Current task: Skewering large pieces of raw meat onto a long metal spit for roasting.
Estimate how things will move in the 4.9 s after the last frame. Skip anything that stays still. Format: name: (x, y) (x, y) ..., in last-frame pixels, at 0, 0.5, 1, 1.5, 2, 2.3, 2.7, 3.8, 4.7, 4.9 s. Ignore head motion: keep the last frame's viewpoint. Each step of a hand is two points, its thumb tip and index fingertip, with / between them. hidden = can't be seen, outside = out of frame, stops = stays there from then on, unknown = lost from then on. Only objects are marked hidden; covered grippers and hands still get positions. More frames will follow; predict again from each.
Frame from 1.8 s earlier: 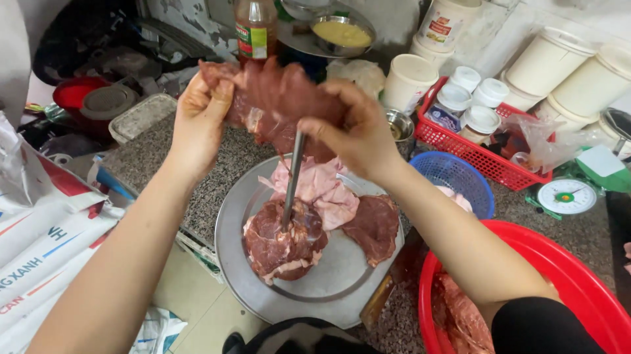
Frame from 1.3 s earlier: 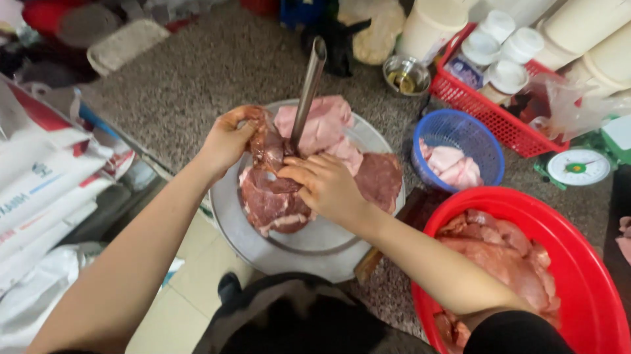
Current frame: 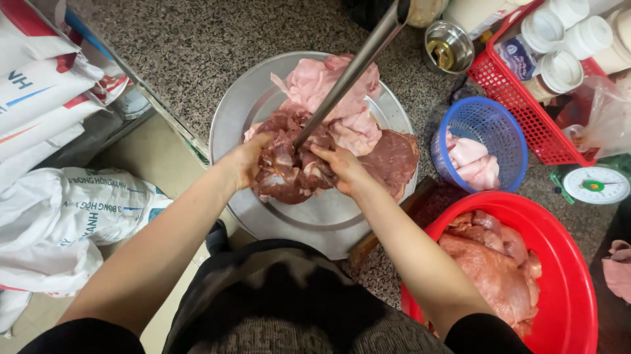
wooden-handled knife: (402, 214) (402, 214) (402, 214) (402, 214) (402, 214) (402, 214) (402, 219) (304, 195) (321, 212) (352, 252)
left hand: (277, 136)/(291, 145) (276, 141)/(269, 129) (273, 167)/(250, 150) (283, 190)/(291, 166) (284, 185)/(286, 171) (283, 185)/(282, 168) (292, 157)/(285, 139) (291, 160)/(282, 155) (275, 150)/(269, 141) (290, 177)/(283, 160)
right hand: (313, 145)/(308, 138) (315, 156)/(315, 147) (320, 187)/(339, 164) (310, 189)/(309, 171) (305, 191)/(307, 175) (331, 195)/(346, 177) (376, 234)/(395, 219) (317, 240)/(323, 211) (328, 256)/(333, 232) (350, 296)/(358, 279)

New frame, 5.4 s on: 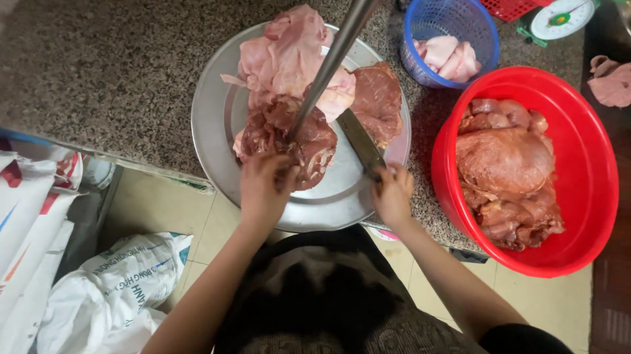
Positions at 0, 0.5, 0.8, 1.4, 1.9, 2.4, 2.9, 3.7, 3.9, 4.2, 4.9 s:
pink flap of pork fat: hidden hidden hidden hidden hidden hidden hidden (304, 32) (308, 30) (307, 43) (375, 38)
left hand: (294, 172)/(284, 160) (289, 175)/(262, 168) (288, 163)/(278, 161) (289, 174)/(273, 156) (277, 169)/(273, 156) (275, 134)/(257, 129) (284, 148)/(277, 120) (207, 216)/(197, 205) (218, 228)/(210, 217) (239, 227)/(233, 217) (262, 214)/(255, 199)
right hand: (374, 182)/(377, 167) (304, 139)/(317, 128) (323, 125)/(333, 120) (311, 131)/(317, 114) (294, 127)/(296, 113) (296, 118)/(296, 105) (297, 138)/(285, 112) (311, 90)/(294, 60) (307, 66)/(290, 59) (306, 50)/(299, 46) outside/(371, 3)

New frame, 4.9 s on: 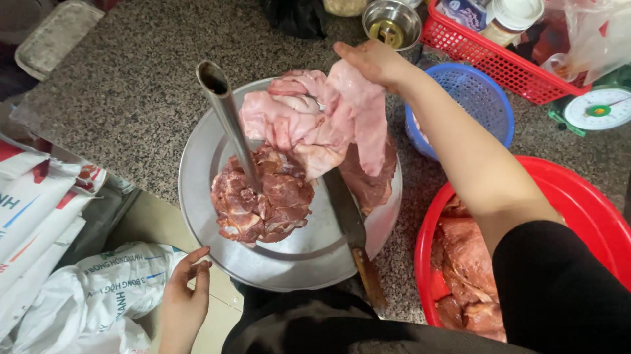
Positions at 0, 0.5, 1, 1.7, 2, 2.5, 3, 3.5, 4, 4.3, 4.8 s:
pink flap of pork fat: (362, 110) (341, 120) (336, 115) (336, 115) (336, 115) (336, 115) (336, 115) (336, 115) (336, 115) hidden hidden
small pale piece of pork fat: (448, 127) (448, 127) (437, 124) (497, 77) (463, 96) (470, 110) stops
long thin sheet of pork fat: (459, 140) (459, 140) (459, 140) (459, 140) (459, 140) (446, 117) (534, 91) (595, 121) (428, 186) (377, 218) (361, 294)
left hand: (205, 267)/(205, 249) (216, 263)/(215, 245) (222, 253)/(223, 240) (234, 243)/(236, 233) (249, 238)/(253, 229) (252, 243)/(258, 232) (295, 238)/(302, 228) (331, 234)/(339, 220) (342, 177)/(339, 176) (337, 172)/(329, 159) (370, 155)/(376, 141)
right hand: (338, 49)/(365, 75) (358, 115)/(359, 114) (435, 145)/(441, 112) (516, 60)/(521, 53) (452, 97)/(451, 78) (429, 102)/(425, 100) (537, 48)/(527, 57) (587, 32)/(569, 37) (509, 69)/(491, 72) (440, 132)/(431, 118) (383, 185)/(376, 150)

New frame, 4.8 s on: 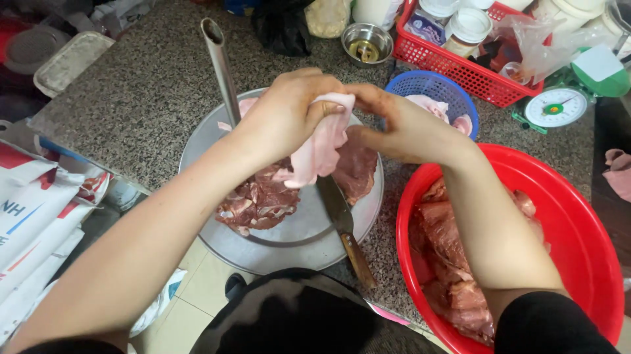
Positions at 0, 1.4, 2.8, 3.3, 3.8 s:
wooden-handled knife: (344, 224) (344, 224) (344, 224) (343, 210) (346, 195)
long thin sheet of pork fat: (321, 141) (114, 9) (148, 50) (132, 79) (126, 75)
left hand: (336, 106)/(340, 96) outside (221, 22)/(212, 15) (197, 3)/(211, 8) (192, 19)/(212, 27)
right hand: (349, 134)/(342, 107) outside outside (330, 188)/(341, 170) (352, 211)/(354, 200)

